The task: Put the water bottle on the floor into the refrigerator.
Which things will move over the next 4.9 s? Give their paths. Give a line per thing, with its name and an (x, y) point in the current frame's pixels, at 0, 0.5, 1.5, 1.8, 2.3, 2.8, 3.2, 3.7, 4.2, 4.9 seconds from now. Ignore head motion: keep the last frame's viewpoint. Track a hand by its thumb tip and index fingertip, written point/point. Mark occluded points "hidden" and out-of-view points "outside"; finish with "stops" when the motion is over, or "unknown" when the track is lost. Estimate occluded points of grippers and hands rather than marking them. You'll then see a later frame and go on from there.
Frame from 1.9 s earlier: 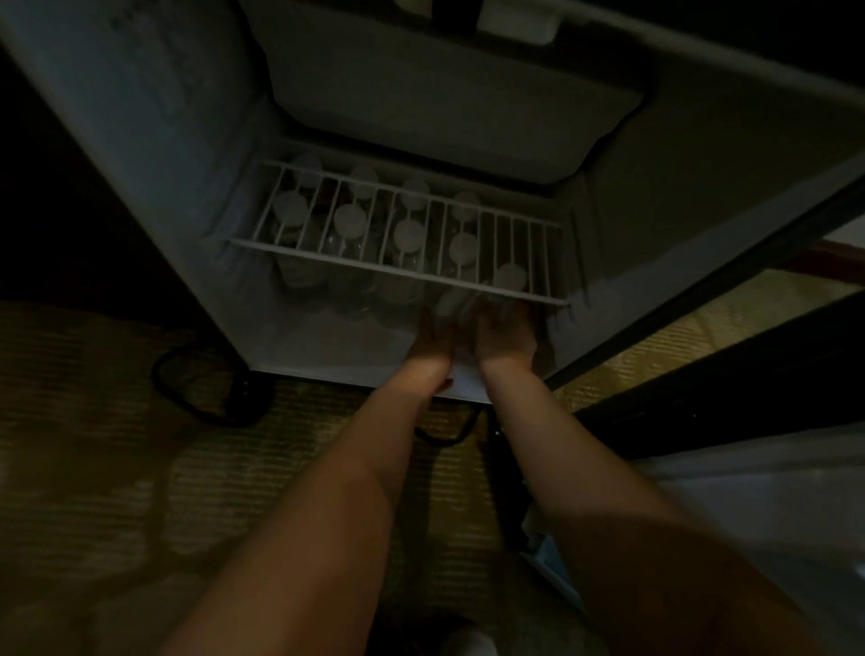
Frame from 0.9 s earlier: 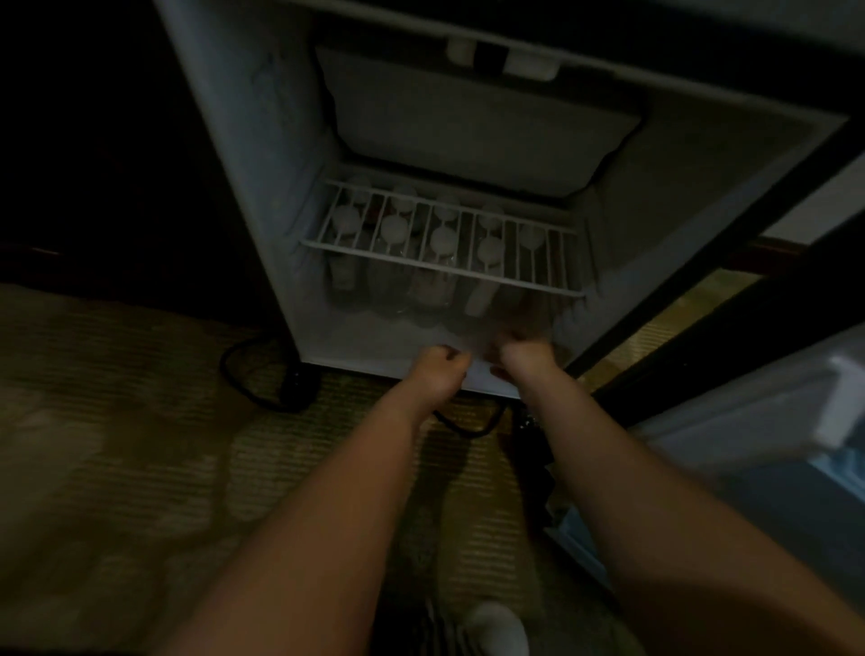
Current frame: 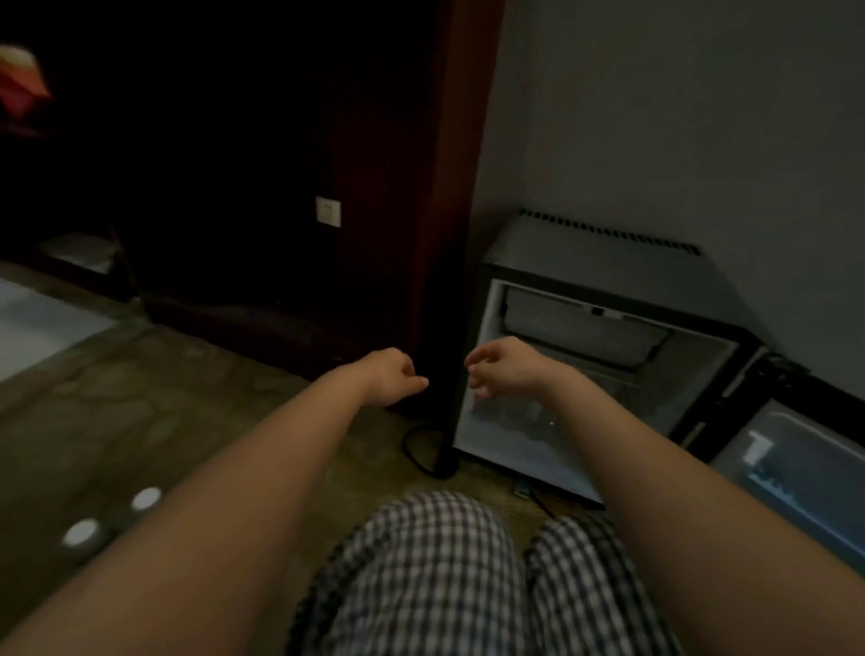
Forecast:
clear water bottle with white cap: (151, 511) (151, 511) (150, 519) (175, 525) (204, 543) (283, 478) (411, 405) (614, 394) (624, 446) (593, 454)
left hand: (428, 378)/(417, 379) (174, 511)/(166, 523) (172, 544)/(140, 517) (199, 547)/(167, 518) (235, 557)/(219, 524) (310, 483)/(296, 465) (438, 409)/(418, 381) (643, 406)/(611, 370) (651, 456)/(622, 425) (603, 465)/(595, 450)
right hand: (469, 367)/(463, 368) (227, 483)/(224, 472) (156, 513)/(158, 485) (186, 514)/(190, 506) (197, 498)/(217, 498) (255, 421)/(289, 422) (393, 347)/(415, 349) (616, 336)/(632, 338) (631, 401)/(632, 407) (594, 428)/(598, 434)

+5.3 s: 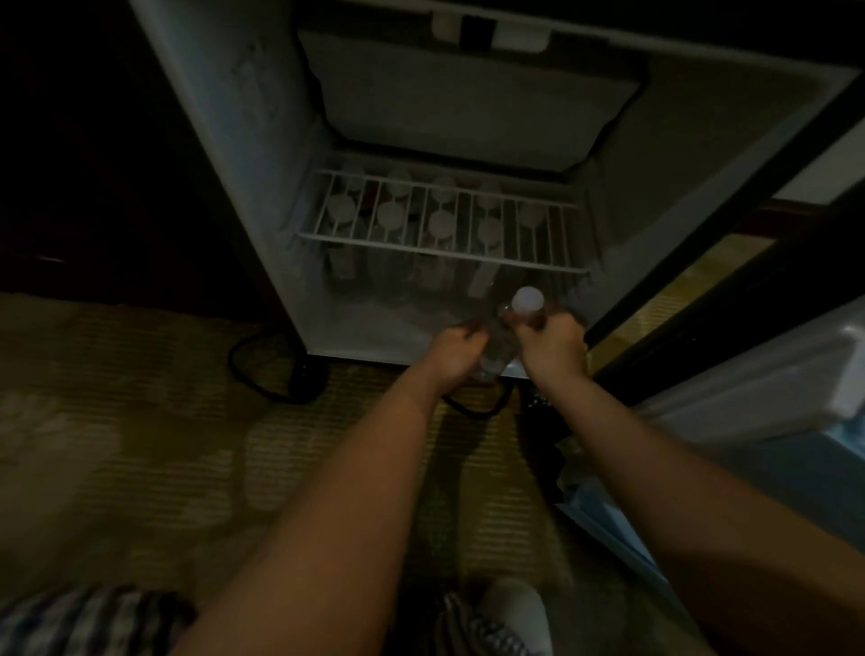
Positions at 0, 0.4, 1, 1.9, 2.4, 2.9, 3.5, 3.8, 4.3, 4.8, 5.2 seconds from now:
clear water bottle with white cap: (504, 335) (510, 319) (526, 276) (526, 289) (526, 289) hidden hidden hidden hidden hidden hidden
left hand: (489, 333)/(495, 340) (483, 328)/(491, 329) (501, 296)/(511, 300) (461, 337)/(466, 375) (203, 387)/(212, 365) outside outside outside outside outside outside
right hand: (508, 312)/(520, 315) (507, 304)/(526, 296) (510, 272)/(513, 276) (501, 315)/(494, 323) (345, 315)/(348, 309) unknown

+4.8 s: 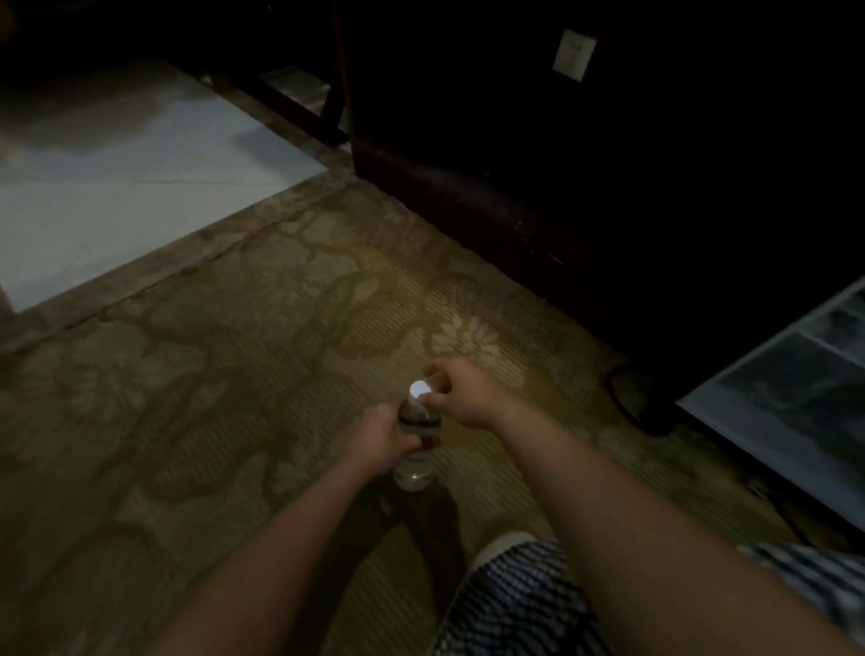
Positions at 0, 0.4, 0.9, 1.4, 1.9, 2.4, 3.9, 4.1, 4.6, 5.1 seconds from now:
clear water bottle with white cap: (418, 436) (520, 409) (809, 399) outside outside outside outside outside outside outside
left hand: (441, 441)/(421, 410) (544, 425)/(536, 384) outside/(828, 346) outside outside outside outside outside outside outside
right hand: (416, 395)/(421, 366) (519, 378)/(543, 374) outside outside unknown

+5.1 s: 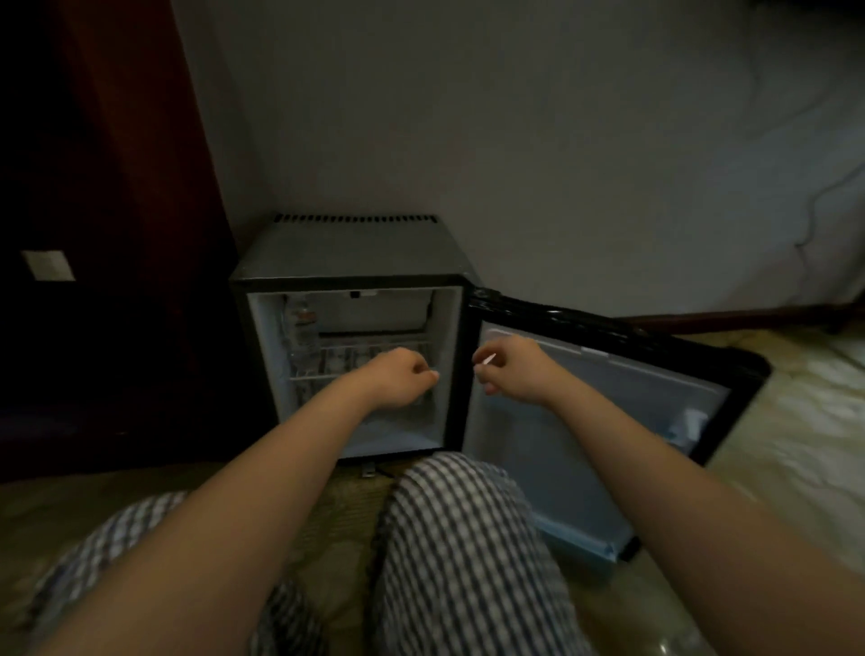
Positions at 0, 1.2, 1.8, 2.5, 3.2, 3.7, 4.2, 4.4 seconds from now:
clear water bottle with white cap: hidden outside outside (666, 404) (403, 317) (359, 316) (334, 341) (333, 340)
left hand: (439, 369)/(432, 377) outside outside (710, 459)/(651, 412) (431, 339)/(406, 324) (368, 330)/(359, 332) (329, 352)/(332, 350) (319, 353)/(326, 348)
right hand: (475, 369)/(472, 367) outside outside (687, 345)/(702, 342) (390, 278)/(405, 268) (345, 303)/(356, 283) (319, 335)/(328, 315) (319, 335)/(330, 324)

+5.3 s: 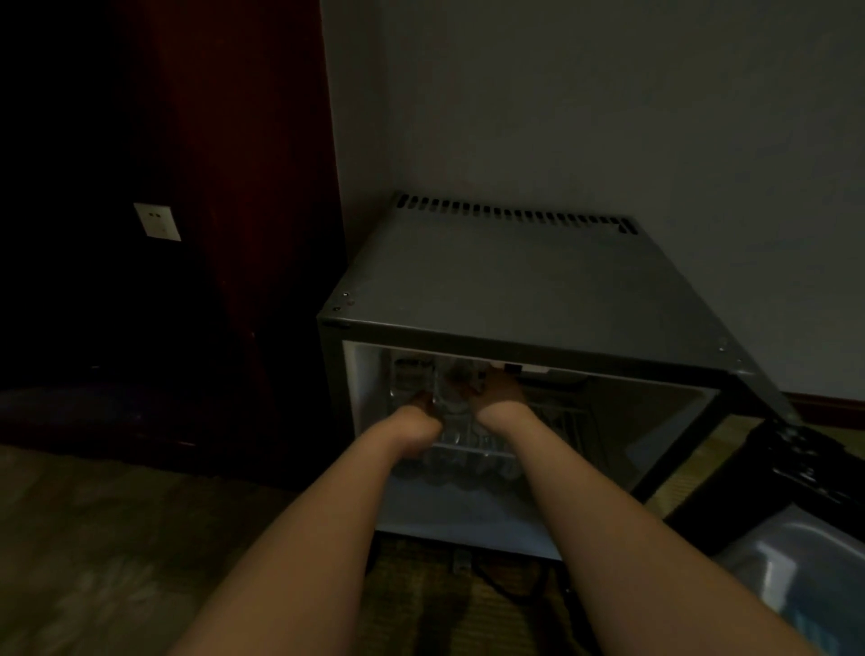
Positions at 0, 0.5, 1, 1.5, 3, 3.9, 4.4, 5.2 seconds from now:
clear water bottle with white cap: hidden hidden hidden hidden hidden hidden (608, 558) (514, 458)
left hand: (447, 418)/(445, 406) (475, 477)/(466, 483) outside/(731, 646) unknown
right hand: (459, 378)/(466, 376) (511, 459)/(521, 431) outside/(809, 606) unknown

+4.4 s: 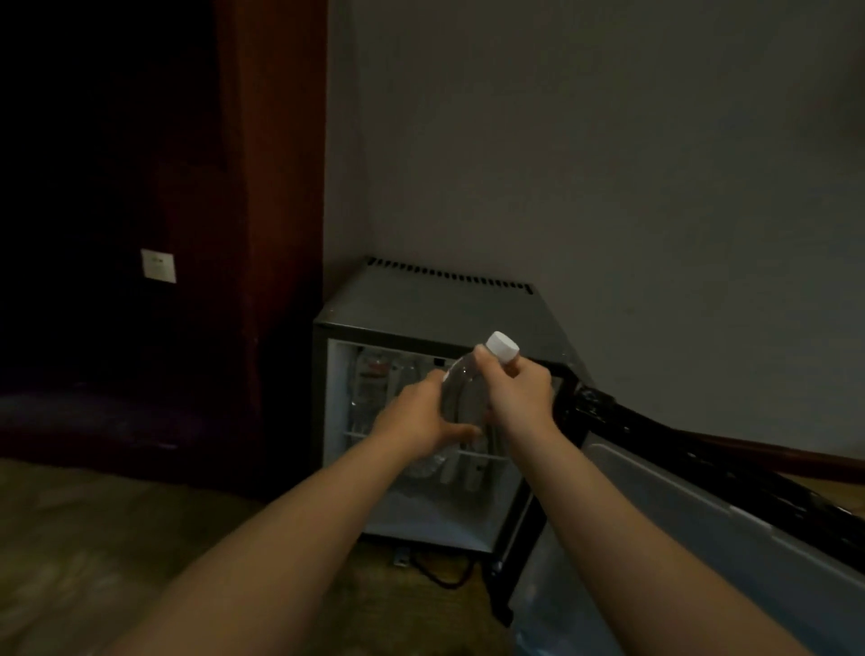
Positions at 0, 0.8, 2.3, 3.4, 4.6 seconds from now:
clear water bottle with white cap: (462, 402) (434, 402) (452, 398) (499, 444) hidden
left hand: (480, 428)/(456, 384) (440, 439)/(441, 407) (440, 436)/(433, 435) (769, 637)/(722, 603) outside
right hand: (471, 345)/(471, 363) (431, 407)/(434, 391) (459, 416)/(463, 415) (799, 616)/(772, 573) unknown

